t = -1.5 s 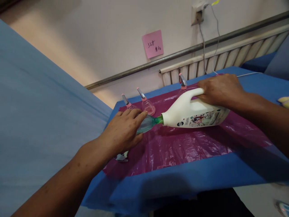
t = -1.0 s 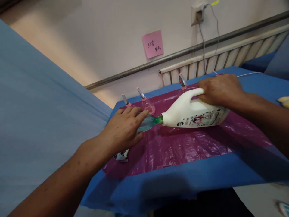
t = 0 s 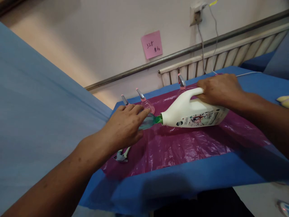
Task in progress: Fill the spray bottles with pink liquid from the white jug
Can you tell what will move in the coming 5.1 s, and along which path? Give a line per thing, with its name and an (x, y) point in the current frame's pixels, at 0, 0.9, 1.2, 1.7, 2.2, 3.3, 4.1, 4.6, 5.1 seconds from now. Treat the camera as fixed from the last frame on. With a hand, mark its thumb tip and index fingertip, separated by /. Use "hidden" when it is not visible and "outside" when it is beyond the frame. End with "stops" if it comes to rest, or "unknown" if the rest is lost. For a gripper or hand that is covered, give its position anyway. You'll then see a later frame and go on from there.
white jug with green spout: (193, 112) (194, 112) (194, 112) (194, 112) (200, 109) hidden (188, 111) stops
teal spray bottle body: (145, 122) (149, 119) (151, 118) (150, 116) (149, 112) (165, 123) (169, 124) (171, 124) (169, 124)
grey and pale green spray head: (122, 157) (122, 157) (122, 157) (122, 157) (122, 157) (122, 157) (122, 157) (124, 161) (123, 114)
left hand: (138, 129)/(150, 113) (140, 120)/(155, 112) (142, 117)/(157, 112) (140, 118)/(157, 112) (140, 123)/(151, 106) (171, 132)/(162, 117) unknown
right hand: (195, 93)/(202, 92) (193, 95)/(200, 92) (195, 94)/(200, 92) (196, 93)/(203, 91) (207, 89)/(213, 87) unknown

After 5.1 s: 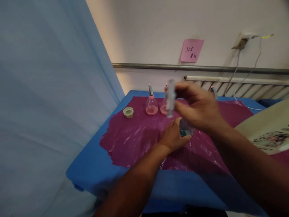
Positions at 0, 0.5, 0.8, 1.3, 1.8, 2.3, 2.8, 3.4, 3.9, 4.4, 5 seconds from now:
grey and pale green spray head: (171, 98) (229, 90) (200, 105) (197, 112) (195, 113) (193, 114) (190, 113) stops
right hand: (169, 102)/(164, 93) (210, 96)/(215, 87) (194, 109)/(197, 104) (191, 116)/(188, 113) (189, 119)/(187, 114) (189, 118)/(189, 112) (186, 118)/(192, 113) (188, 118)/(193, 106) (191, 117)/(192, 104) (187, 118)/(192, 105) (190, 118)/(193, 103)

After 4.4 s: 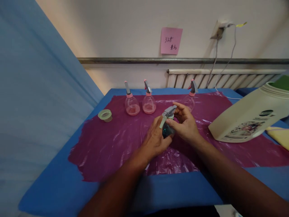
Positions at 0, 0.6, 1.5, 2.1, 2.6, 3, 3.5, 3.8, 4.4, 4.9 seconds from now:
teal spray bottle body: (168, 129) (168, 129) (168, 128) (168, 128) (168, 129) (168, 129) (169, 127) (180, 120) (173, 105) (172, 105)
grey and pale green spray head: (168, 112) (169, 112) (168, 112) (168, 112) (168, 112) (168, 112) (170, 111) (187, 96) (179, 85) (179, 88)
left hand: (171, 135)/(171, 117) (171, 134)/(171, 116) (171, 135)/(171, 117) (172, 135)/(170, 116) (172, 135)/(171, 117) (172, 135)/(171, 116) (171, 135)/(167, 114) (169, 135)/(166, 114) (168, 135)/(170, 122) (169, 137)/(171, 125)
right hand: (166, 120)/(172, 104) (169, 119)/(173, 103) (168, 120)/(174, 105) (169, 119)/(174, 103) (170, 119)/(174, 102) (170, 119)/(173, 103) (170, 119)/(175, 103) (180, 106)/(184, 99) (173, 91)/(180, 85) (172, 95)/(178, 88)

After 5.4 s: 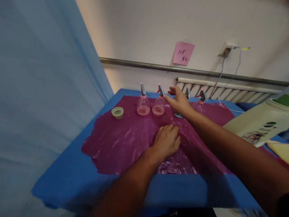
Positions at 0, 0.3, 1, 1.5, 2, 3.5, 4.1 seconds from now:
pink spray bottle body: (158, 107) (158, 108) (180, 129) (179, 131) (177, 131) (177, 132) (180, 130)
grey and pink spray head: (161, 91) (161, 92) (188, 109) (188, 113) hidden (184, 115) (205, 110)
left hand: (178, 138)/(178, 134) (176, 135)/(177, 128) (179, 130)/(176, 116) (184, 134)/(182, 121) (185, 134)/(181, 120) (187, 134)/(184, 119) (188, 136)/(182, 120)
right hand: (164, 96)/(168, 88) (158, 98)/(160, 94) (181, 118)/(186, 107) (182, 122)/(188, 110) unknown

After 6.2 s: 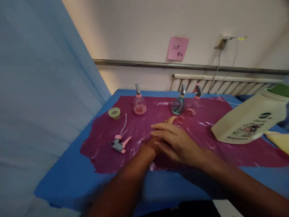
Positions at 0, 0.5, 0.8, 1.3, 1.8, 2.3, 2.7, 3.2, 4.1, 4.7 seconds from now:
white jug with green spout: (251, 119) (251, 119) (242, 116) (244, 117) (238, 114) (217, 115) (212, 117) (214, 114) (210, 119) (208, 119)
pink spray bottle body: (178, 123) (175, 126) (174, 125) (174, 126) (175, 126) (174, 127) (176, 126) (171, 125) (161, 119) (163, 119)
left hand: (177, 132)/(173, 118) (178, 132)/(172, 115) (178, 130)/(170, 114) (177, 132)/(171, 115) (178, 134)/(171, 115) (179, 134)/(171, 116) (180, 133)/(172, 116) (176, 129)/(167, 112) (164, 129)/(161, 109) (162, 128)/(165, 110)
right hand: (157, 143)/(147, 136) (274, 130)/outside (255, 119)/(264, 115) (249, 120)/(248, 120) (254, 110)/(251, 110) (231, 106)/(231, 107) (228, 105)/(224, 102) (227, 104)/(229, 104) (219, 106)/(223, 105) (218, 106)/(222, 106)

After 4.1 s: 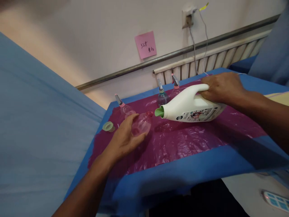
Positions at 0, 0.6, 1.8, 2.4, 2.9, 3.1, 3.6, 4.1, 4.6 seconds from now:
pink spray bottle body: (142, 124) (143, 124) (144, 118) (145, 116) (145, 113) (146, 113) (147, 112) (147, 110) (149, 109)
left hand: (145, 133)/(140, 115) (143, 133)/(143, 114) (138, 126)/(146, 108) (139, 124)/(146, 106) (139, 122)/(147, 105) (139, 121)/(147, 104) (138, 119)/(147, 103) (138, 116)/(149, 102) (138, 113)/(151, 102)

